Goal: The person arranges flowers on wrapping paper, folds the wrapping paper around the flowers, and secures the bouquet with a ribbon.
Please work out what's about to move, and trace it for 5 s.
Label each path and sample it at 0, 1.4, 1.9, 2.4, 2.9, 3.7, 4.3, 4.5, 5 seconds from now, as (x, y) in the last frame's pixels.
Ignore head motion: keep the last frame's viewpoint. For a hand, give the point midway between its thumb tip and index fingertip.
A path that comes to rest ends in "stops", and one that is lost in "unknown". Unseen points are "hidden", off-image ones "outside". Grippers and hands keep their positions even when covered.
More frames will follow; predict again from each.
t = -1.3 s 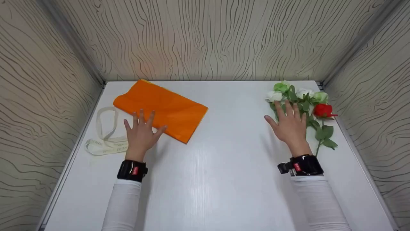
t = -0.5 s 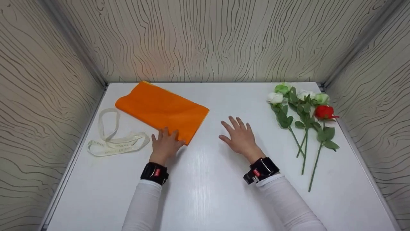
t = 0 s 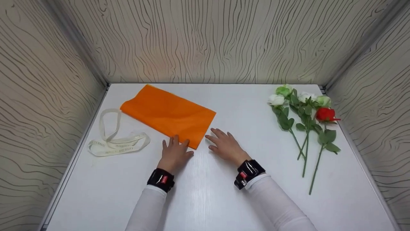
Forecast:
orange and yellow wrapping paper: (170, 115) (212, 133) (212, 131) (212, 131) (212, 131) (211, 135) (210, 138) (211, 138) (220, 132)
left hand: (196, 152) (205, 156) (206, 156) (206, 155) (206, 155) (211, 141) (218, 142) (215, 141) (196, 141)
right hand: (213, 147) (247, 163) (255, 147) (253, 147) (253, 146) (239, 148) (224, 157) (232, 150) (246, 155)

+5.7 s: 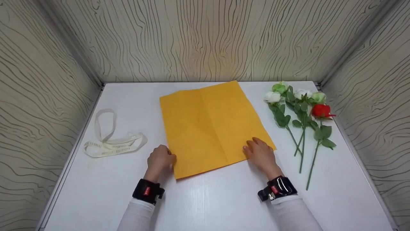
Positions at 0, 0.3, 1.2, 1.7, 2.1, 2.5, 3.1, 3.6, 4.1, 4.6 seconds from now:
left hand: (176, 163) (177, 167) (188, 149) (189, 154) stops
right hand: (251, 150) (250, 150) (239, 157) (249, 151) (250, 151) (251, 150) (293, 148) (304, 160) (302, 155) (290, 151)

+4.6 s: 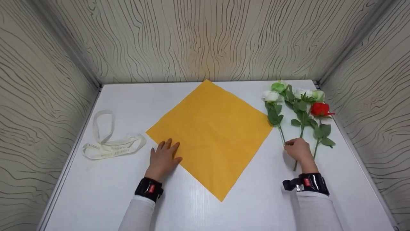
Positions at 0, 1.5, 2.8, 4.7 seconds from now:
short-stemmed white rose: (277, 118) (208, 113) stops
right hand: (290, 150) (218, 143) (217, 141) (315, 169)

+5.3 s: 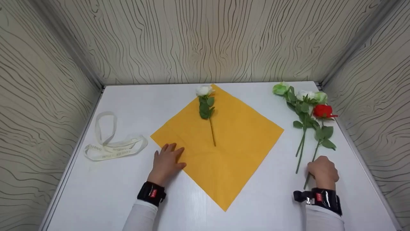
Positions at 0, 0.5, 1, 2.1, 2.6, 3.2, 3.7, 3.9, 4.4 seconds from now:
red rose: (320, 139) (320, 129) (286, 107) (219, 107) (217, 110) stops
right hand: (319, 173) (315, 159) (281, 138) (225, 132) (223, 135) (223, 132) (264, 132) (279, 134) (304, 146)

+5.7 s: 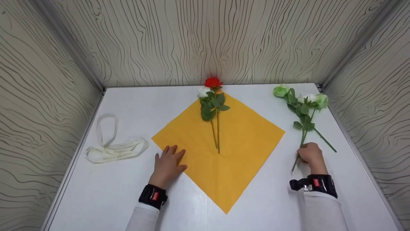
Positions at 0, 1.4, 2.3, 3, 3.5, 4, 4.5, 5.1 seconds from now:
long-stemmed white rose: (304, 125) (263, 104) (228, 109) stops
right hand: (305, 154) (265, 133) (231, 134) (229, 136) (228, 136) (232, 135) (264, 131) (313, 138)

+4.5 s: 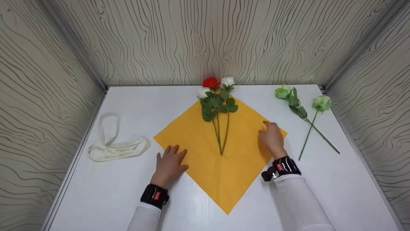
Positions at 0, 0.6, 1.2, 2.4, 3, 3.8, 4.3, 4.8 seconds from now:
green rose with leaves: (302, 114) (302, 114) (302, 114) (297, 117) (294, 119) stops
leafless green rose: (313, 123) (313, 123) (313, 123) (313, 123) (313, 123) (298, 117) (258, 108) (222, 111)
right hand: (266, 132) (315, 139) (324, 146) (311, 149) (298, 149) (293, 144) (259, 137) (228, 138)

